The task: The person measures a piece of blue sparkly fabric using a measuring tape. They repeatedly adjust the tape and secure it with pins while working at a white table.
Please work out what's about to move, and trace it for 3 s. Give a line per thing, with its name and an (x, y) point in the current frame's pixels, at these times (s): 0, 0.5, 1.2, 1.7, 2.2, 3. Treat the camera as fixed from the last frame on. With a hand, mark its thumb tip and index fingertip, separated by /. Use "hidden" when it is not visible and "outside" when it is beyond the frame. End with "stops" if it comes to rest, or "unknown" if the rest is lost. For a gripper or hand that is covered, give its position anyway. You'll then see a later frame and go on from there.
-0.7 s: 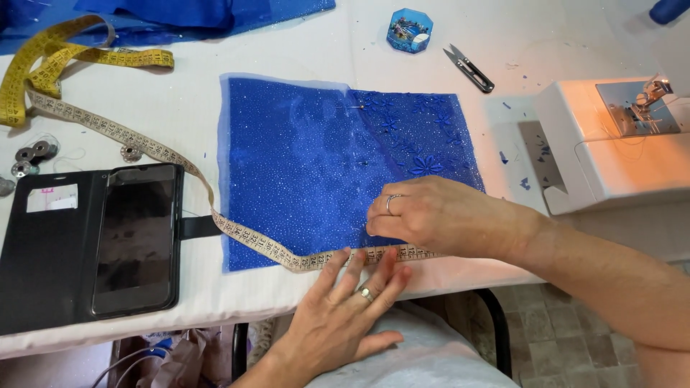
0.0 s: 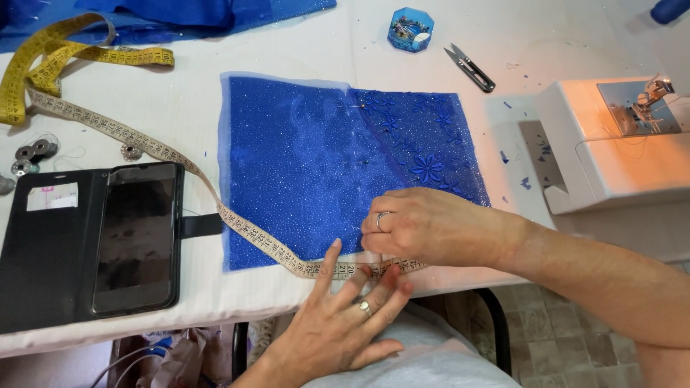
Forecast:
yellow and white measuring tape: (199, 176) (197, 175) (199, 167) (193, 156) (59, 100) (123, 60)
small white tailor's chalk: hidden hidden (526, 192) hidden hidden (470, 49)
left hand: (409, 348)/(407, 286) (408, 348)/(407, 286) (373, 279)/(358, 265) (283, 214)/(286, 224) outside (283, 112)/(244, 53)
right hand: (381, 245)/(372, 243) (377, 255)/(381, 260) (530, 185)/(512, 177) (498, 205)/(498, 207) (508, 201)/(502, 195) (518, 226)/(491, 195)

